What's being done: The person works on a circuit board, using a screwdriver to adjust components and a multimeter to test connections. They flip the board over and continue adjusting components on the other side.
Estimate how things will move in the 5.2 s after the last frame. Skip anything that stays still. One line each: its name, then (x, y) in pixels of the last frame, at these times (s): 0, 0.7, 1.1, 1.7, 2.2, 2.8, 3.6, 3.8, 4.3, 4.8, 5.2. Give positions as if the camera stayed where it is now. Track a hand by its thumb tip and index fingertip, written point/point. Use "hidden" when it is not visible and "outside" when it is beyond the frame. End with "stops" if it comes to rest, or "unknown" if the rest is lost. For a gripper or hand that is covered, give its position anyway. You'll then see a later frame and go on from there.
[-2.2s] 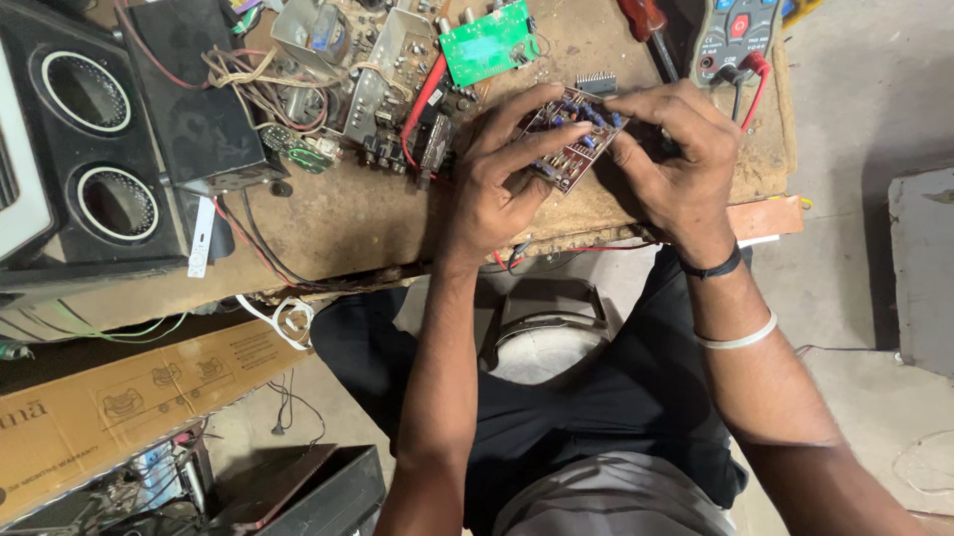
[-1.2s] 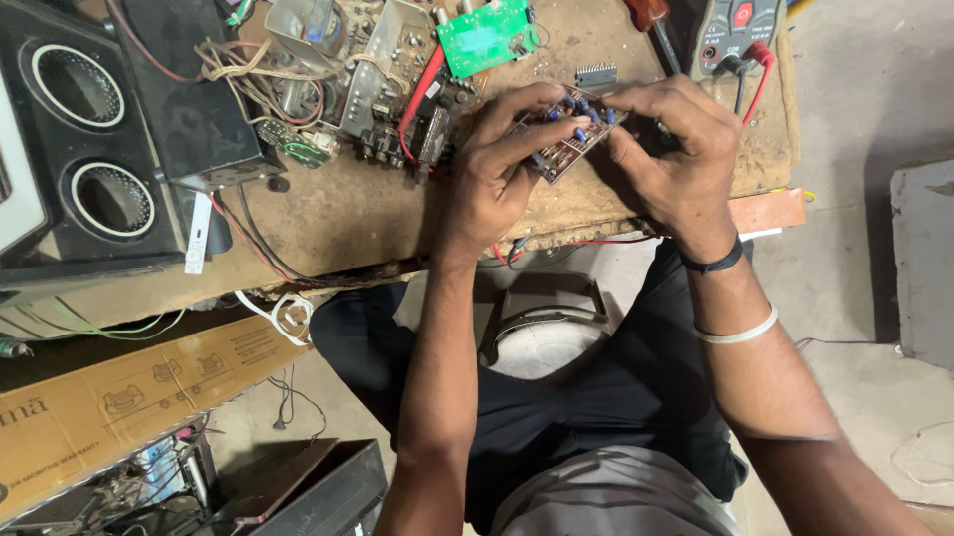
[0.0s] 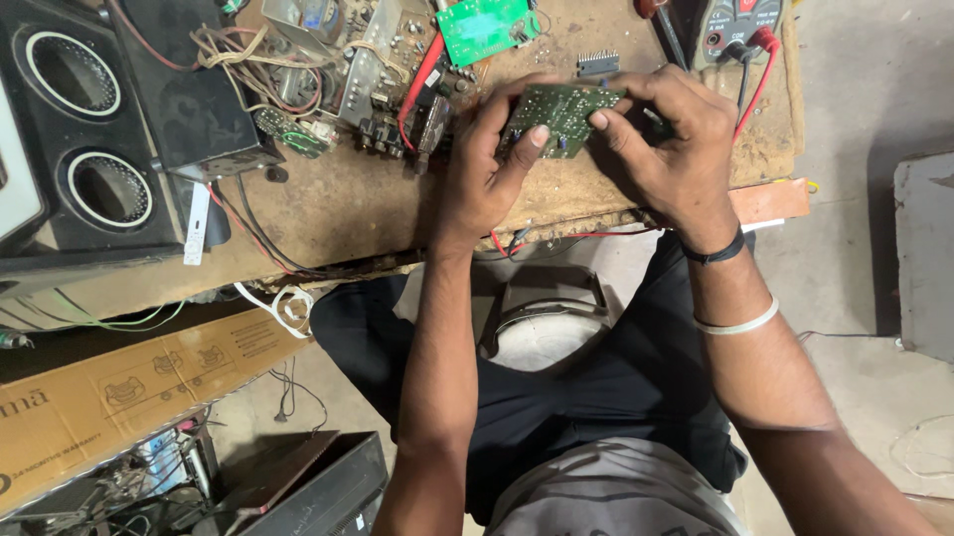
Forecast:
brown and green circuit board with capacitors: (562, 116) (567, 117) (566, 121) (566, 124) (562, 121) (541, 108) (544, 113) (545, 114) (543, 119) (543, 131) (541, 129)
left hand: (546, 127)/(551, 83) (546, 130)/(540, 108) (539, 143)/(542, 124) (545, 128)/(544, 114) (545, 127)/(541, 111) (548, 139)/(531, 127) (550, 140)/(538, 136) (557, 140)/(539, 137) (550, 142)/(536, 137) (530, 138)/(534, 128) (526, 142)/(528, 131)
right hand: (596, 114)/(612, 93) (596, 119)/(625, 109) (598, 130)/(618, 108) (585, 140)/(591, 109) (585, 133)/(611, 117) (594, 133)/(592, 121) (591, 130)/(602, 126) (590, 130)/(602, 129) (587, 137)/(603, 133) (585, 139)/(596, 132) (583, 145)/(595, 135)

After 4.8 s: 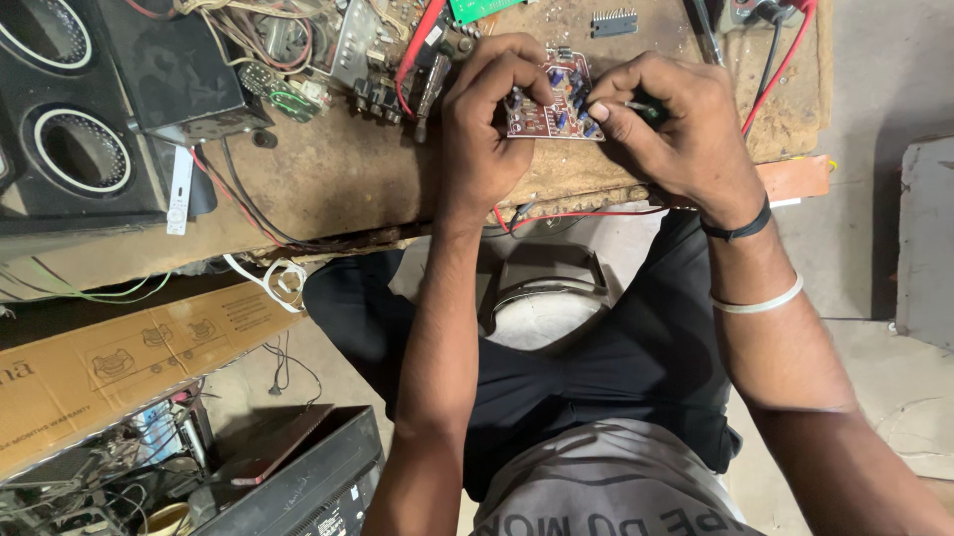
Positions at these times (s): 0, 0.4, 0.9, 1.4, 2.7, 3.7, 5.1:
brown and green circuit board with capacitors: (552, 98) (549, 95) (545, 94) (549, 88) (594, 51) (588, 58) (583, 50)
green-handled screwdriver: (644, 110) (651, 105) (632, 123) (634, 120) (648, 77) (634, 79) (649, 69)
left hand: (537, 106)/(542, 94) (533, 110)/(535, 96) (545, 112)/(534, 106) (552, 96)/(522, 32) (567, 101)/(546, 8) (559, 102)/(540, 48) (541, 92)/outside
right hand: (596, 108)/(608, 101) (594, 114)/(606, 104) (591, 120)/(607, 112) (599, 117)/(603, 104) (566, 123)/outside (571, 119)/outside (571, 119)/outside

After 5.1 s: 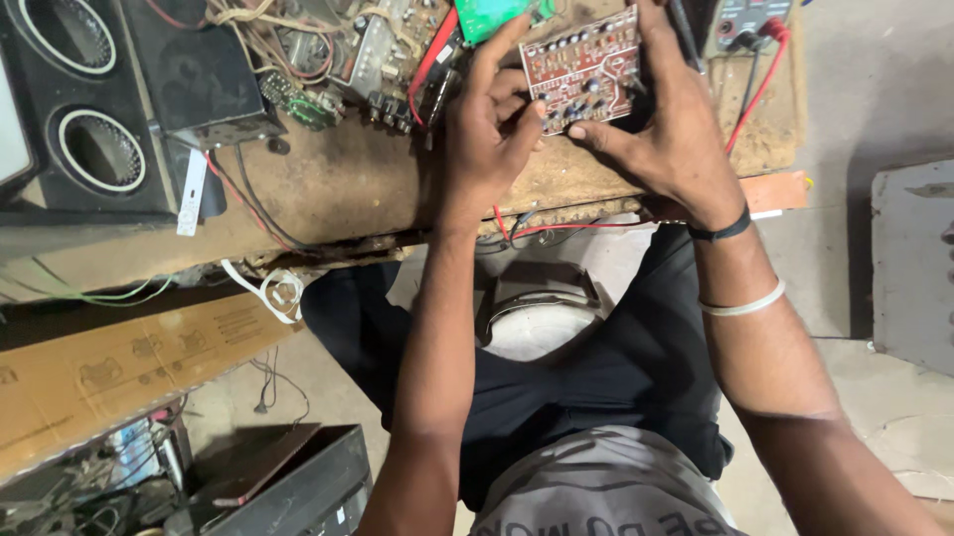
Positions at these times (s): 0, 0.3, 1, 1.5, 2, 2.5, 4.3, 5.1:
brown and green circuit board with capacitors: (581, 71) (574, 62) (591, 62) (596, 62) (585, 62) (568, 60) (570, 78) (553, 96)
left hand: (541, 109)/(515, 22) (541, 102)/(518, 14) (573, 76)/outside (583, 65)/outside (579, 70)/outside (553, 79)/outside (563, 78)/(537, 51) (557, 86)/(526, 80)
right hand: (569, 134)/outside (567, 119)/outside (591, 105)/outside (600, 106)/outside (580, 107)/outside (558, 104)/outside unknown

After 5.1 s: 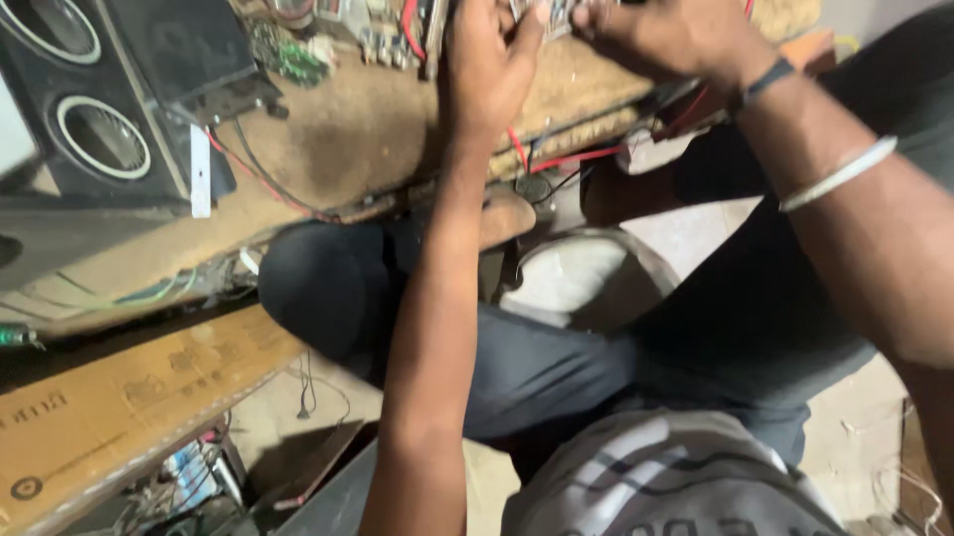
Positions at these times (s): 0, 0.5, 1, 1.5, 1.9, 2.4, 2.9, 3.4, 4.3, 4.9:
brown and green circuit board with capacitors: (546, 13) outside outside outside outside outside outside outside outside outside
green-handled screwdriver: hidden (664, 6) outside (654, 6) outside outside outside outside outside outside
left hand: (548, 0)/(516, 2) (548, 45)/outside (543, 17)/outside (541, 23)/outside (542, 7)/outside (538, 16)/outside (536, 19)/outside (529, 21)/outside (556, 63)/outside (574, 70)/outside
right hand: (578, 13)/(589, 3) (609, 36)/outside (637, 2)/outside (642, 12)/outside outside outside outside (595, 68)/outside (600, 64)/outside (616, 67)/outside

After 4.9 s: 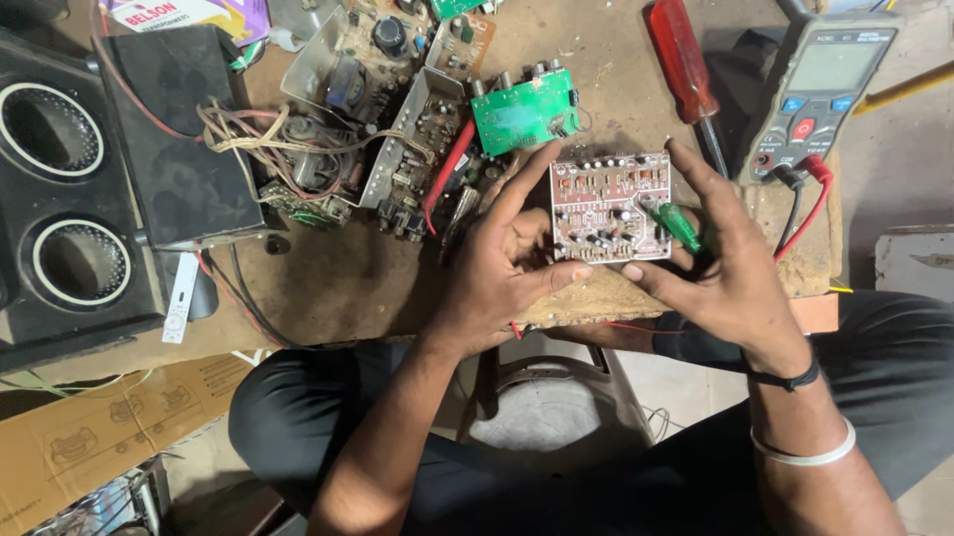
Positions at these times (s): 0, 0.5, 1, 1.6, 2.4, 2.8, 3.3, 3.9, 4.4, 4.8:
brown and green circuit board with capacitors: (611, 208) (620, 223) (612, 194) (606, 202) (582, 207) (570, 196) (585, 213) (593, 212) stops
green-handled screwdriver: (672, 222) (697, 224) (702, 225) (765, 226) (673, 252) (670, 243) (667, 261) (680, 281) (646, 260) (628, 251)
left hand: (586, 277)/(553, 145) (568, 260)/(557, 222) (558, 224)/(556, 225) (557, 219)/(546, 240) (602, 267)/(549, 147) (595, 252)/(537, 141) (589, 270)/(565, 159) (595, 279)/(570, 153) (610, 269)/(569, 157) (610, 269)/(570, 156)
right hand: (628, 272)/(678, 152) (647, 237)/(675, 245) (656, 230)/(682, 247) (776, 208)/(694, 212) (626, 227)/(638, 215) (642, 245)/(644, 220) (640, 272)/(641, 244) (654, 285)/(652, 258) (666, 273)/(668, 268) (678, 275)/(646, 247)

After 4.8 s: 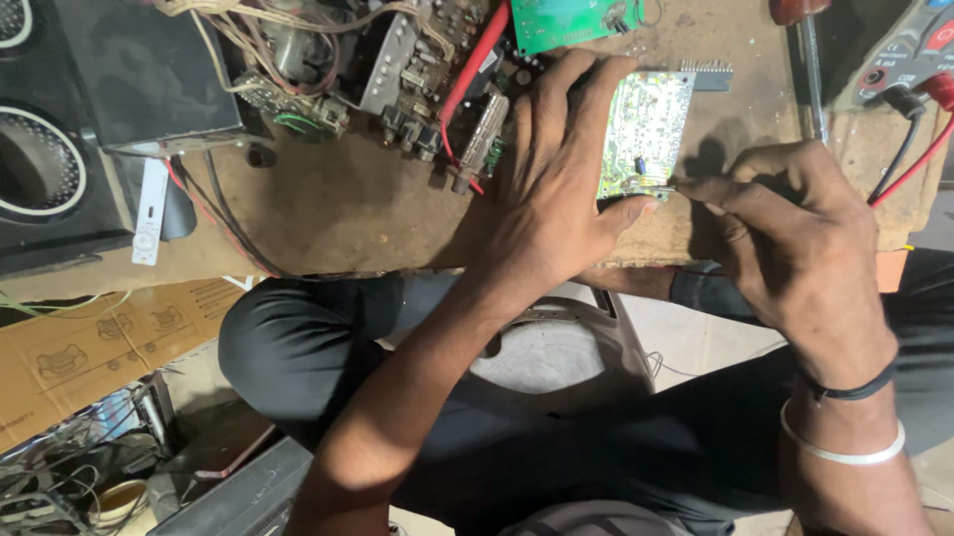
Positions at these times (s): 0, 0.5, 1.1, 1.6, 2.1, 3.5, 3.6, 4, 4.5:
right hand: (727, 219)/(697, 183) (733, 217)/(707, 181) (724, 209)/(700, 178) (717, 196)/(698, 171) (714, 202)/(694, 175) (702, 196)/(679, 166) (709, 200)/(693, 173) (717, 194)/(693, 170) (709, 192)/(700, 172)

